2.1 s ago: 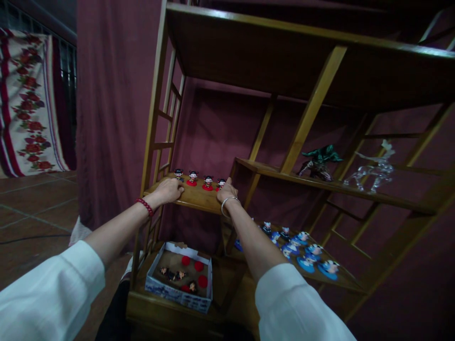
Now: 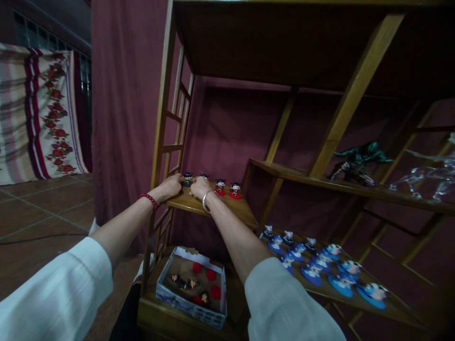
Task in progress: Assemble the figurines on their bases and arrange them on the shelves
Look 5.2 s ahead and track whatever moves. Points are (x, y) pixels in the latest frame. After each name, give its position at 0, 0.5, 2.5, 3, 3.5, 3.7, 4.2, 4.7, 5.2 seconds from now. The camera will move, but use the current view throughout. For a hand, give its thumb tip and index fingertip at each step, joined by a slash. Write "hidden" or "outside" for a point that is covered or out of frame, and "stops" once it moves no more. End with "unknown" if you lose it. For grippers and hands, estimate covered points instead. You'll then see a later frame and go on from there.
right hand: (191, 190)/(189, 188) (191, 189)/(189, 186) (204, 194)/(200, 193) (204, 195)/(200, 191) (204, 194)/(199, 191) (203, 194)/(200, 192) (206, 194)/(202, 189) (220, 195)/(219, 186) (221, 198)/(219, 194)

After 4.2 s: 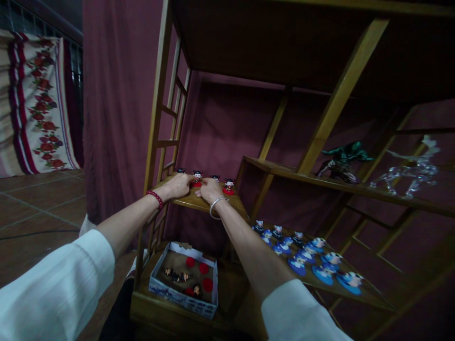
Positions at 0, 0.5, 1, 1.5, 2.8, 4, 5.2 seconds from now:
left hand: (187, 186)/(198, 180) (197, 186)/(206, 184) (205, 189)/(212, 187) (206, 190)/(211, 189) (207, 189)/(216, 187) (224, 196)/(222, 195) (225, 195)/(225, 193)
right hand: (200, 189)/(197, 184) (214, 190)/(213, 182) (214, 193)/(212, 189) (216, 193)/(212, 193) (228, 192)/(230, 184) (229, 194)/(227, 194) unknown

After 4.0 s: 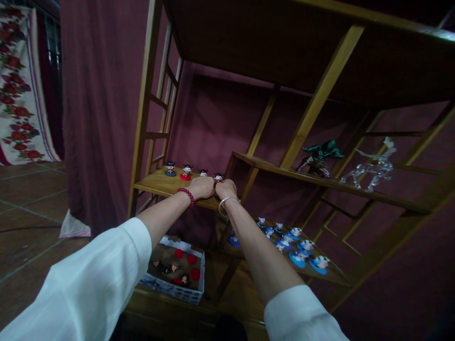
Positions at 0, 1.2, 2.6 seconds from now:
left hand: (213, 189)/(211, 188) (213, 187)/(213, 186) (194, 238)/(200, 229)

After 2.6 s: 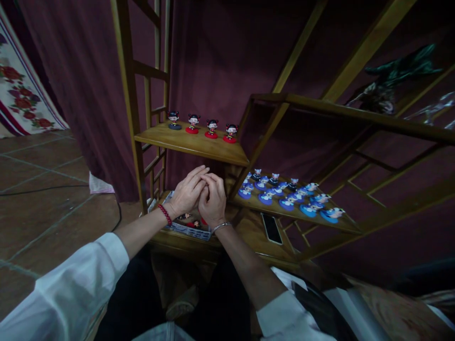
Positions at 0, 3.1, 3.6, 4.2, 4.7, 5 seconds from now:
left hand: (205, 190)/(210, 181) (201, 207)/(200, 205) (196, 209)/(195, 207) (194, 211)/(192, 208) (190, 211)/(193, 206) (189, 212)/(192, 204)
right hand: (207, 191)/(200, 177) (199, 224)/(196, 220) (197, 224)/(196, 220) (200, 224)/(198, 217) (198, 216)/(197, 212) (198, 214)/(198, 211)

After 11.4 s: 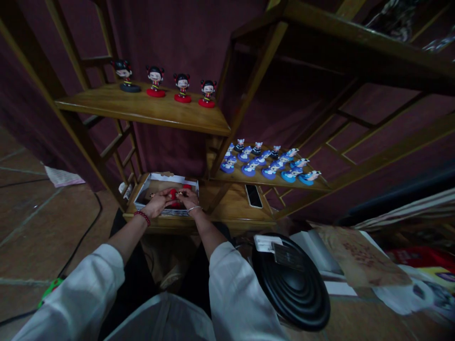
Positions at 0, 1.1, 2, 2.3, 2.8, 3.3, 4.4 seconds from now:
round red base: (173, 193) (171, 192) (158, 188) (151, 186) (150, 186) (154, 186) hidden
left hand: (173, 198)/(175, 191) (174, 196)/(175, 188) (162, 188)/(161, 184) (154, 187)/(153, 182) (149, 186)/(150, 181) (157, 187)/(158, 185) (167, 206)/(168, 204)
right hand: (177, 195)/(178, 192) (178, 195)/(178, 192) (182, 192)/(181, 190) (181, 193)/(181, 190) (180, 195)/(179, 191) (177, 200)/(174, 199) (175, 202)/(173, 202)

